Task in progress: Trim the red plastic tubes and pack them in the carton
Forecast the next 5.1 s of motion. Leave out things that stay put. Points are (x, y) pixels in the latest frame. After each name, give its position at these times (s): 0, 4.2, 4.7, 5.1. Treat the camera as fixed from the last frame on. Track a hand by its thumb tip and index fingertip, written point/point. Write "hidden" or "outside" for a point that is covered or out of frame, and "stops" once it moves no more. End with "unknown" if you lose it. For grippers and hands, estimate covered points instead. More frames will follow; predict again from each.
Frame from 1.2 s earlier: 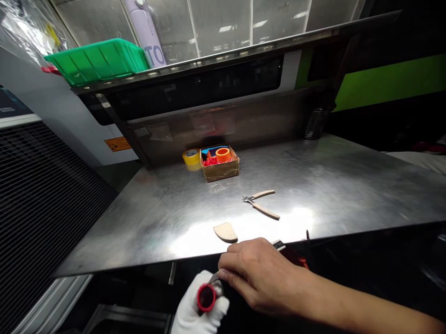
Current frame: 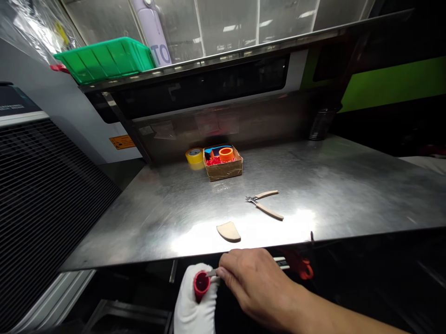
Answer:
red plastic tube: (201, 285) (203, 293) (202, 312) (192, 314)
metal utility knife: (247, 268) (248, 276) (254, 251) (251, 256)
left hand: (216, 274)/(210, 274) (220, 282)/(211, 279) (188, 269)/(206, 289) (192, 268)/(206, 281)
right hand: (222, 270)/(231, 284) (221, 286)/(233, 299) (231, 257)/(242, 259) (231, 265)/(242, 267)

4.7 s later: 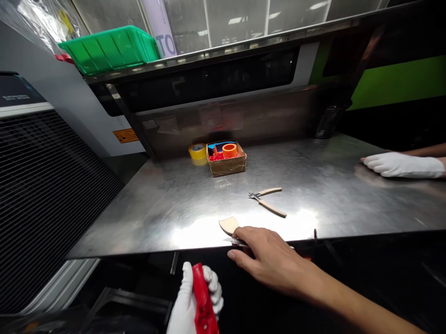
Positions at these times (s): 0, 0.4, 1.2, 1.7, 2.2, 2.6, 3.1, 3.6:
red plastic tube: (203, 302) (194, 304) (192, 304) (195, 300) (194, 298) (196, 298) (201, 300) (204, 302)
beige wedge-shaped pad: (230, 225) (230, 225) (230, 225) (230, 225) (230, 228) (220, 245) (204, 277) (205, 283)
metal utility knife: (256, 246) (253, 251) (256, 247) (260, 222) (253, 226) (244, 245) (235, 279) (237, 282)
left hand: (190, 260)/(208, 281) (194, 260)/(208, 273) (195, 271)/(208, 267) (191, 270)/(202, 277) (190, 265)/(204, 273) (193, 266)/(205, 279) (199, 266)/(206, 281) (205, 271)/(208, 292)
right hand: (233, 250)/(244, 253) (233, 258)/(243, 261) (234, 254)/(240, 255) (238, 221)/(240, 216) (235, 225)/(238, 222) (228, 241)/(228, 247) (224, 300)/(213, 296) (226, 304)/(215, 299)

